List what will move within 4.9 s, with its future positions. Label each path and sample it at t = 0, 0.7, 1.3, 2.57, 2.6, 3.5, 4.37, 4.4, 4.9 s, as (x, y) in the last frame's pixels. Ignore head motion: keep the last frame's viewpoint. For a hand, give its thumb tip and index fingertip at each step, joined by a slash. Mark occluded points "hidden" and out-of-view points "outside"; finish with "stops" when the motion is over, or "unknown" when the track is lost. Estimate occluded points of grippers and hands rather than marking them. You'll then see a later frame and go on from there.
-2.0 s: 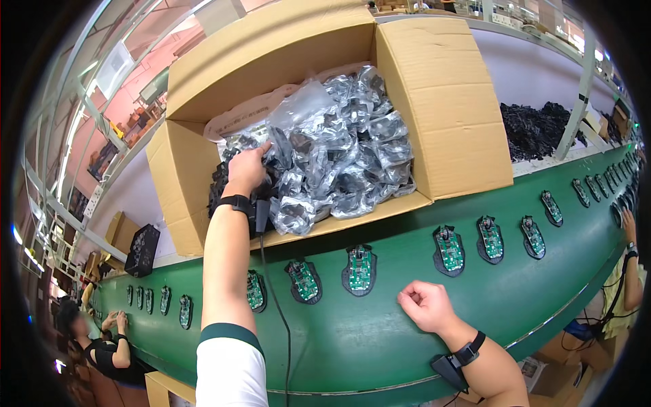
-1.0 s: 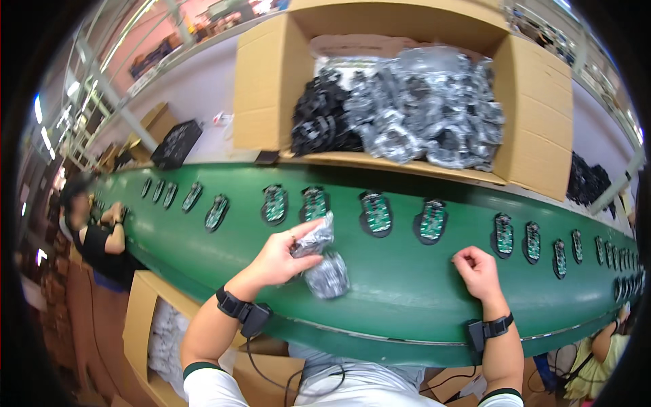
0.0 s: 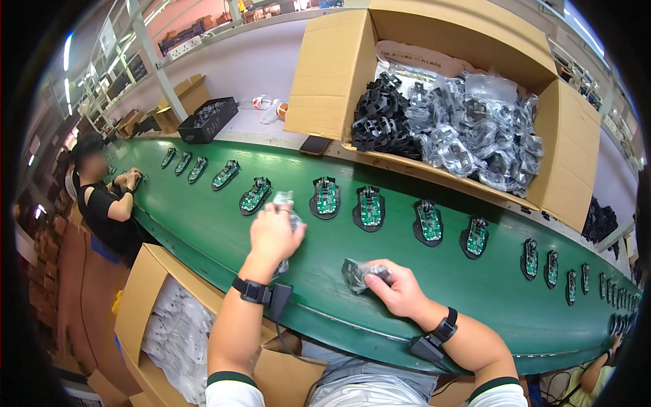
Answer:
clear plastic parts bag: (361, 275) (361, 249) (342, 232) (344, 193) (347, 192) (331, 205) hidden hidden hidden
clear plastic parts bag: (286, 209) (261, 211) (261, 211) (275, 213) (275, 212) (295, 210) (314, 228) stops
clear plastic parts bag: (301, 233) (263, 232) stops
left hand: (299, 228)/(285, 206) (344, 239)/(345, 222) (316, 216)/(319, 199) (277, 233)/(272, 218) (277, 236)/(273, 220) (276, 200)/(279, 196) (288, 210)/(292, 206) (290, 211)/(293, 206) (283, 210)/(287, 205)
right hand: (367, 281)/(363, 268) (391, 248)/(386, 238) (363, 212)/(358, 209) (357, 180)/(338, 176) (361, 176)/(342, 171) (316, 212)/(316, 197) (334, 198)/(332, 195) (334, 200)/(333, 197) (336, 206)/(335, 203)

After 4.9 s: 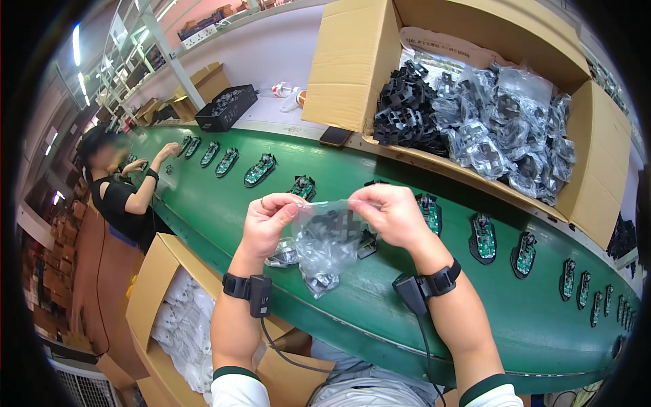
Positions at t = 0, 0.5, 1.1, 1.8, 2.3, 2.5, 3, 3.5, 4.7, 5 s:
clear plastic parts bag: (328, 234) (362, 202) (374, 251) (368, 271) (370, 270) (374, 262) (384, 262) (406, 247) (395, 261) (420, 230)
clear plastic parts bag: (282, 253) (282, 253) (302, 209) (343, 237) (342, 247) (339, 243) (352, 245) (354, 230) (361, 226) (410, 180)
clear plastic parts bag: (320, 281) (320, 281) (320, 281) (320, 281) (320, 281) (320, 281) (320, 281) (320, 281) (320, 281) (366, 291)
left hand: (295, 207)/(300, 202) (309, 226)/(303, 207) (309, 209)/(306, 196) (344, 249)/(346, 212) (336, 235)/(342, 229) (327, 227)/(331, 222) (335, 228)/(338, 225) (314, 221)/(313, 224) (342, 230)/(350, 221) (360, 306)/(374, 270)
right hand: (353, 205)/(352, 202) (393, 167)/(387, 167) (369, 215)/(364, 195) (352, 222)/(342, 202) (356, 224)/(349, 215) (361, 219)/(356, 209) (365, 226)/(362, 220) (397, 206)/(398, 200) (371, 230)/(374, 216) (444, 186)/(433, 177)

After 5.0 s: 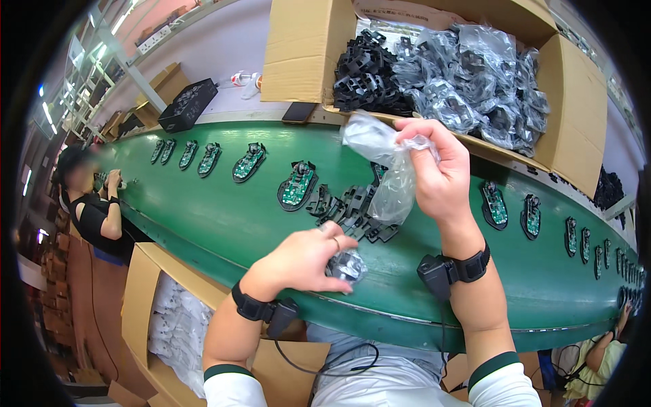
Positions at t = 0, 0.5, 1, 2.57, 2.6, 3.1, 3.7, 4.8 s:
clear plastic parts bag: (393, 193) (409, 252) (398, 241) (412, 258) (414, 260) (410, 256) (464, 274) (439, 296)
clear plastic parts bag: (370, 138) (373, 215) hidden hidden hidden hidden hidden hidden
clear plastic parts bag: (346, 267) (332, 214) (359, 184) (359, 220) (361, 221) (350, 199) (336, 234) (376, 279)
bunch of black plastic parts: (351, 212) (351, 212) (351, 212) (351, 212) (351, 212) (351, 212) (351, 212) (393, 248)
left hand: (345, 284)/(353, 244) (330, 228)/(332, 196) (332, 236)/(342, 234) (319, 217)/(324, 210) (320, 218)/(325, 212) (314, 219)/(301, 195) (327, 231)/(333, 223) (374, 280)/(376, 260)
right hand: (412, 144)/(399, 135) (347, 206)/(346, 188) (375, 161)/(369, 152) (371, 201)/(368, 196) (371, 201)/(368, 196) (382, 181)/(381, 179) (403, 237)/(402, 200) (394, 280)/(390, 231)

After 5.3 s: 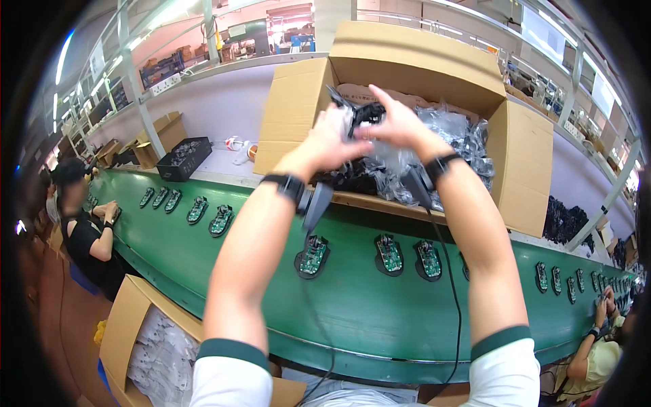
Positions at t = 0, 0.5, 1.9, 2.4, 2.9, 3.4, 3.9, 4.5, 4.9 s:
clear plastic parts bag: (397, 261) (391, 187) (423, 307) (423, 342) (417, 342) (418, 340) (420, 334) (428, 327) (446, 328)
clear plastic parts bag: (344, 120) (306, 192) hidden hidden hidden hidden hidden hidden hidden
bunch of black plastic parts: (362, 114) (351, 150) hidden hidden hidden hidden hidden hidden hidden
clear plastic parts bag: hidden hidden hidden hidden hidden hidden (451, 183) (422, 133) (267, 272)
clear plastic parts bag: hidden hidden hidden hidden hidden hidden hidden (439, 110) (262, 238)
left hand: (371, 152)/(355, 112) (327, 193)/(320, 195) (412, 302)/(417, 310) (431, 203)/(449, 163) (429, 193)/(440, 174) (437, 196)/(451, 166) (441, 187)/(450, 160) (427, 148)/(426, 116) (276, 279)/(260, 249)
right hand: (357, 136)/(374, 90) (381, 131)/(379, 146) (412, 299)/(405, 289) (410, 343)/(409, 340) (410, 343)/(405, 339) (411, 342)/(406, 338) (414, 337)/(408, 332) (419, 329)/(415, 326) (432, 329)/(432, 327)

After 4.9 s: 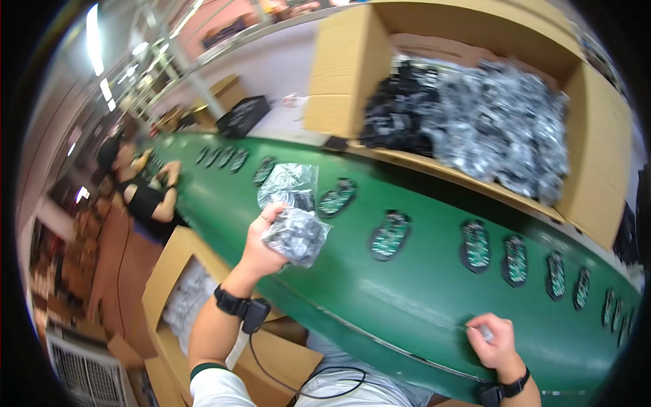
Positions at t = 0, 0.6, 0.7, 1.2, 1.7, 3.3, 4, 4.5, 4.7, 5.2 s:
clear plastic parts bag: (485, 334) (502, 315) (492, 312) hidden hidden hidden hidden hidden hidden hidden
clear plastic parts bag: (296, 236) (268, 211) (268, 211) (325, 195) (317, 211) (303, 225) (329, 240) (302, 240) (298, 240) (337, 254)
clear plastic parts bag: (290, 199) (268, 208) (265, 209) (251, 214) (251, 214) hidden (278, 208) (290, 212) (276, 209) (310, 224)
clear plastic parts bag: (288, 181) (204, 209) stops
left hand: (306, 244)/(292, 210) (275, 218)/(268, 177) (280, 218)/(287, 197) (304, 201)/(307, 205) (303, 212)/(298, 187) (272, 202)/(279, 196) (279, 211)/(278, 199) (287, 214)/(290, 196) (259, 209)/(260, 195) (306, 239)/(310, 213)
right hand: (470, 330)/(471, 328) (486, 311)/(487, 311) (477, 310)/(479, 308) (331, 199)/(343, 180) (307, 206)/(311, 200) (316, 204)/(314, 200) (335, 181)/(335, 168) (306, 197)/(305, 199) (309, 189)/(307, 192) (325, 203)/(329, 211)

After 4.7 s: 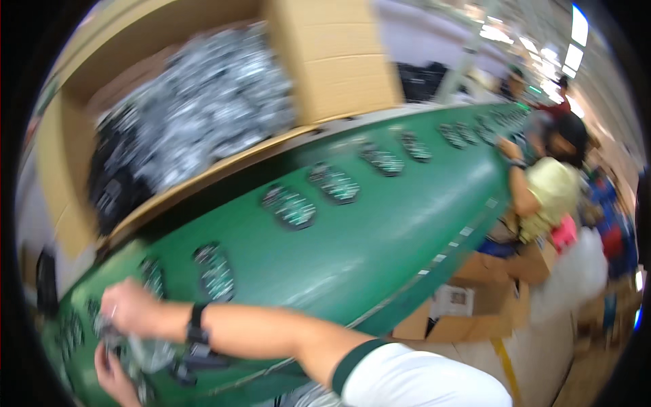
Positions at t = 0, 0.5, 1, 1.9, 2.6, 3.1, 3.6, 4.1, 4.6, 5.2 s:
clear plastic parts bag: (151, 351) (188, 329) (188, 322) (190, 303) (189, 300) (174, 296) (202, 323) (195, 327) (209, 310) (219, 330)
clear plastic parts bag: (115, 344) (136, 336) (128, 338) (137, 336) (132, 336) (121, 322) (158, 352) (157, 350) (168, 336) (182, 357)
clear plastic parts bag: hidden hidden hidden hidden hidden (137, 371) (96, 356) (100, 366) (108, 371) (119, 383)
left hand: (110, 353)/(100, 341) (145, 349)/(125, 329) (110, 340)/(108, 335) (113, 338)/(113, 320) (113, 341)/(109, 328) (150, 339)/(138, 329) (118, 345)/(107, 344) (132, 345)/(112, 331) (117, 346)/(116, 343) (130, 348)/(128, 348)
right hand: (109, 308)/(112, 312) (126, 309)/(138, 311) (123, 313)/(125, 310) (132, 294)/(135, 291) (129, 303)/(127, 296) (108, 264)/(122, 267) (135, 337)/(117, 303) (134, 325)/(134, 319) (146, 314)/(144, 302) (146, 338)/(142, 328)

